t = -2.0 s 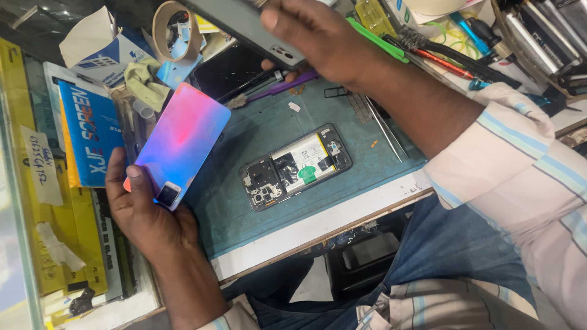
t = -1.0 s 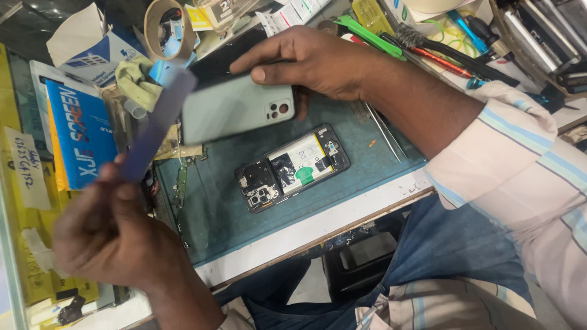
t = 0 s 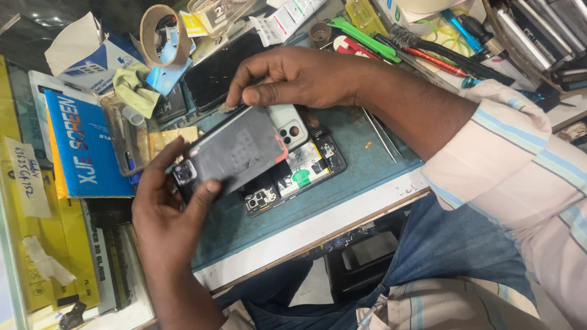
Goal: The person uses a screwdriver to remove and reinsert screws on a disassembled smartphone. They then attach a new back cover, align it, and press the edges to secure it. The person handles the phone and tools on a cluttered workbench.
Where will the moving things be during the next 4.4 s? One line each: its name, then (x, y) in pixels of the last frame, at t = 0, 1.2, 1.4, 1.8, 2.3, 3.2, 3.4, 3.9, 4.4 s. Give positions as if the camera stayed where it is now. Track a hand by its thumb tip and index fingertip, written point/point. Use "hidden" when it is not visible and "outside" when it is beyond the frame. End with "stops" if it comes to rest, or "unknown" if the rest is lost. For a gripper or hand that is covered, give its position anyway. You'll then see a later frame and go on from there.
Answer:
iridescent phone back cover with black inner side: (229, 154) (174, 193) (182, 189) (197, 190) (206, 179) (185, 199) stops
pale grey-green phone in dark-edged case: (263, 131) (215, 147) stops
grey precision screwdriver: hidden (277, 72) (277, 72) (277, 72) (277, 72) (250, 75) (256, 82) (252, 73) (249, 109)
left hand: (218, 182)/(178, 144) (156, 205)/(136, 196) (163, 204)/(145, 200) (180, 209)/(156, 205) (235, 188)/(209, 166) (276, 191)/(254, 163) (276, 191)/(255, 163) (295, 207)/(259, 156) (305, 204)/(270, 157)
right hand: (248, 102)/(237, 106) (297, 95)/(290, 91) (312, 61)/(304, 54) (354, 65)/(364, 48) unknown

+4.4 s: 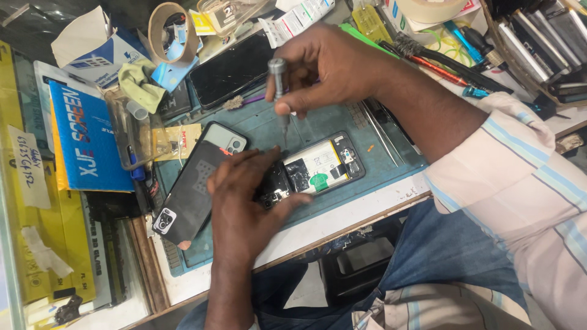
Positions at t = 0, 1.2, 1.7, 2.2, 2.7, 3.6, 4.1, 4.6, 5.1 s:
grey precision screwdriver: (281, 95) (273, 99) (279, 92) (280, 91) (281, 96) (282, 108) (282, 106) (285, 112) (287, 101)
left hand: (311, 201)/(278, 152) (272, 160)/(272, 160) (267, 163)/(262, 153) (269, 164)/(261, 151) (265, 161)/(265, 154) (256, 158)/(261, 155) (257, 159)/(261, 156) (261, 160)/(262, 153) (241, 157)/(252, 149)
right hand: (281, 113)/(275, 98) (275, 121)/(266, 107) (277, 115)/(267, 100) (280, 113)/(267, 97) (277, 119)/(265, 103) (281, 128)/(263, 114) (280, 128)/(263, 113) (280, 134)/(265, 119) (280, 124)/(265, 104)

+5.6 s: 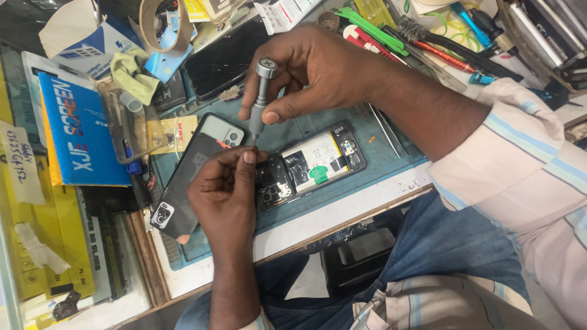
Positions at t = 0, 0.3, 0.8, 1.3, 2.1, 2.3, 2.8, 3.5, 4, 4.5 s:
opened smartphone with exposed battery: (306, 166) (306, 166) (304, 168) (302, 162) (304, 157) (305, 157) (302, 155) (295, 154) stops
grey precision screwdriver: (260, 99) (260, 84) (251, 97) (259, 50) (262, 44) (261, 46) (258, 51) (246, 148) (250, 151) (255, 145)
left hand: (250, 154)/(252, 151) (251, 199)/(226, 171) (277, 227)/(239, 167) (270, 213)/(237, 157) (273, 206)/(238, 148) (273, 206)/(238, 147) (271, 203)/(236, 147) (267, 194)/(234, 147) (266, 195)/(242, 161) (267, 195)/(232, 155)
right hand: (270, 121)/(254, 101) (265, 108)/(254, 86) (252, 120)/(246, 95) (256, 66)/(254, 44) (261, 59)/(259, 39) (260, 59)/(256, 36) (256, 74)/(254, 50) (258, 167)/(215, 148) (264, 170)/(220, 155) (269, 164)/(223, 148)

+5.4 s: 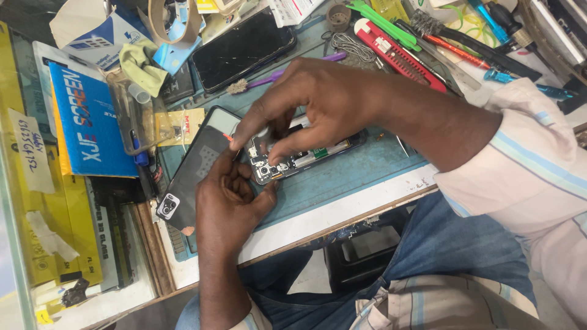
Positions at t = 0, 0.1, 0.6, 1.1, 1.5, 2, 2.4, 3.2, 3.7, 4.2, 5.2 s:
opened smartphone with exposed battery: (305, 145) (306, 145) (306, 144) (306, 145) (307, 145) (306, 146) (305, 146) (308, 147) (307, 146) (309, 146) (330, 161)
grey precision screwdriver: (266, 140) (274, 135) (278, 138) (277, 135) (281, 136) (278, 140) (278, 141) (279, 144) (276, 137) (276, 150) (290, 41)
left hand: (275, 186)/(246, 146) (275, 189)/(243, 145) (273, 187)/(247, 150) (276, 186)/(249, 150) (274, 186)/(246, 146) (276, 186)/(252, 150) (275, 186)/(247, 143) (276, 185)/(253, 154) (275, 187)/(249, 145) (276, 187)/(255, 154) (291, 206)/(268, 151)
right hand: (278, 162)/(243, 143) (273, 165)/(245, 145) (285, 173)/(245, 149) (274, 176)/(241, 154) (279, 175)/(244, 154) (283, 172)/(238, 152) (281, 172)/(239, 152) (283, 178)/(236, 160) (280, 164)/(233, 142) (283, 186)/(239, 168) (275, 67)/(250, 14)

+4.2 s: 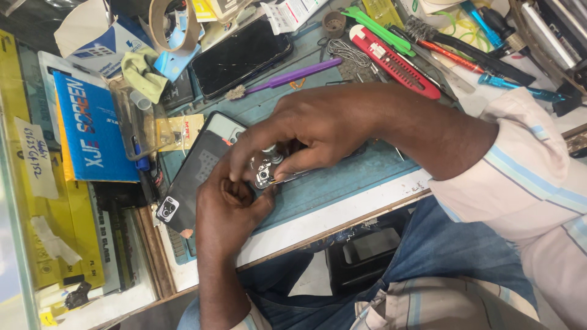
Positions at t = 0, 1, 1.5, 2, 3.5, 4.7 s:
opened smartphone with exposed battery: (306, 149) (326, 165) (332, 167) stops
grey precision screwdriver: (272, 154) (285, 49) (275, 73) (256, 118) (256, 122) (258, 124)
left hand: (274, 190)/(253, 159) (289, 209)/(266, 155) (283, 187)/(263, 154) (269, 175)/(265, 169) (259, 171)/(259, 165) (255, 169)/(257, 164)
right hand: (280, 189)/(237, 172) (271, 74)/(247, 23) (261, 96)/(231, 50) (250, 146)/(215, 110) (256, 148)/(209, 108) (251, 158)/(224, 122)

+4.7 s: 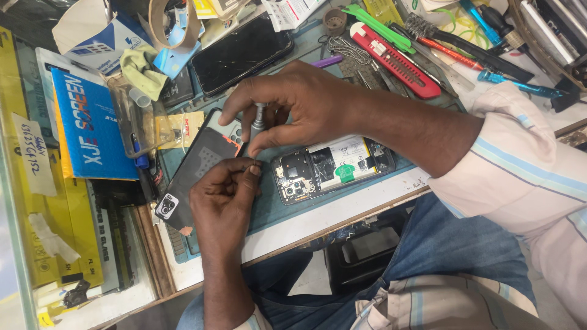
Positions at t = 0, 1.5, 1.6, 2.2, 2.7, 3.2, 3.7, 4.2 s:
opened smartphone with exposed battery: (333, 166) (333, 166) (333, 166) (327, 161) (311, 155) stops
grey precision screwdriver: (259, 122) (256, 117) (259, 107) (262, 96) (258, 137) (260, 147) (261, 149) (260, 152)
left hand: (255, 168)/(257, 163) (272, 177)/(252, 147) (289, 198)/(251, 145) (293, 200)/(263, 148) (278, 190)/(250, 141) (278, 188)/(249, 151) (277, 188)/(253, 162) (279, 187)/(262, 167)
right hand: (252, 156)/(225, 120) (258, 145)/(214, 99) (256, 139)/(213, 84) (258, 129)/(234, 79) (261, 168)/(228, 133) (265, 177)/(232, 151) (265, 180)/(226, 157) (264, 183)/(224, 158)

